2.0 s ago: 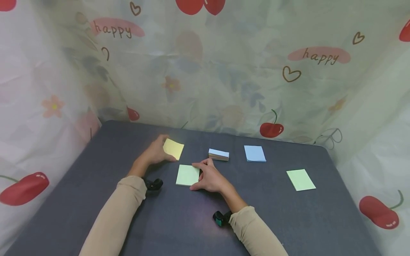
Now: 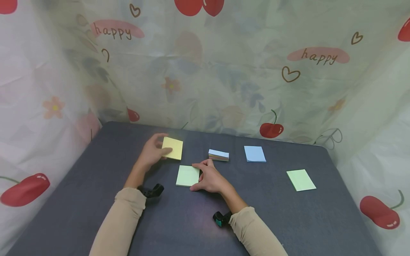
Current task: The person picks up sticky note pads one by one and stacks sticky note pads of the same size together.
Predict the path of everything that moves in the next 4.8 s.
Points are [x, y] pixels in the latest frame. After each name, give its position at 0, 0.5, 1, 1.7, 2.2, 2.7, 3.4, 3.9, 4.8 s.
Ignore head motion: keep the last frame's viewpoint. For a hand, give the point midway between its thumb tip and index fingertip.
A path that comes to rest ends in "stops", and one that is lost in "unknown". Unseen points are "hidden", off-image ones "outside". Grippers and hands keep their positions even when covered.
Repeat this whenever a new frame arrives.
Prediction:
yellow square sticky note pad: [172, 148] [177, 151] [183, 155] [184, 157] [187, 161] [192, 161] [191, 165] [189, 171] [188, 175]
left hand: [171, 141] [174, 143] [176, 148] [180, 151] [185, 154] [188, 158] [185, 163] [183, 169] [182, 173]
right hand: [192, 174] [192, 174] [192, 174] [194, 164] [194, 161] [200, 159] [198, 162] [196, 169] [194, 174]

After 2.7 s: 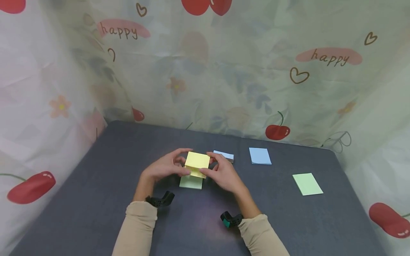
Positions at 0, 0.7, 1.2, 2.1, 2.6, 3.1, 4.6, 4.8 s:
yellow square sticky note pad: [197, 162] [195, 166] [193, 172] [192, 176] stops
left hand: [192, 160] [189, 165] [187, 170] [186, 175] stops
right hand: [204, 160] [202, 163] [200, 170] [198, 176] [198, 176] [198, 176] [208, 148] [215, 146]

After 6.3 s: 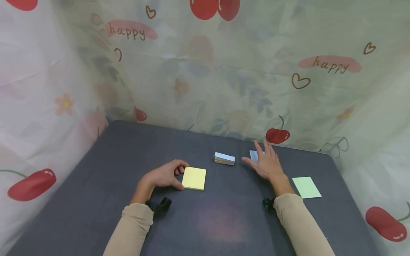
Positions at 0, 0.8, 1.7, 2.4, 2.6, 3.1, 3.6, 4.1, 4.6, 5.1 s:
blue square sticky note pad: [255, 156] [259, 158] [258, 160] [259, 159] [258, 158] [257, 158] [260, 155] [252, 151] [235, 146] [224, 148]
right hand: [248, 149] [252, 157] [256, 161] [254, 159] [256, 158] [255, 159] [256, 157] [249, 153] [234, 153] [222, 156]

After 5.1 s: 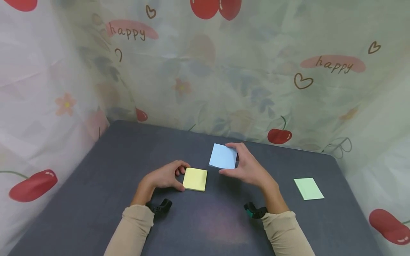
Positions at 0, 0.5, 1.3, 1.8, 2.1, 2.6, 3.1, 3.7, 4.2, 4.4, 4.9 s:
blue square sticky note pad: [223, 156] [210, 162] [201, 171] [198, 172] [198, 173] [197, 174] [196, 176] stops
right hand: [223, 157] [211, 162] [201, 170] [199, 172] [199, 172] [201, 173] [202, 168] [201, 172] [199, 175] stops

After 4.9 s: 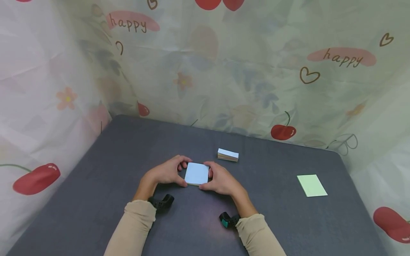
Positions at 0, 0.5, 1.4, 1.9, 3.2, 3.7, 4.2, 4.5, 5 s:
right hand: [202, 172] [202, 173] [205, 162] [219, 155] [273, 159] [290, 166] [299, 173] [299, 173] [301, 176]

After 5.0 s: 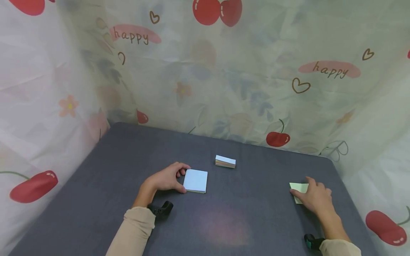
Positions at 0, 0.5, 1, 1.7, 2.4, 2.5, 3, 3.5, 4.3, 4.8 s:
light green square sticky note pad: [300, 191] [300, 192] [300, 195] [303, 200] [304, 198] [302, 196] [295, 191] [278, 184] [239, 177] [222, 173]
right hand: [296, 182] [296, 182] [296, 183] [295, 187] [295, 182] [295, 180] [286, 174] [268, 166] [236, 162] [222, 160]

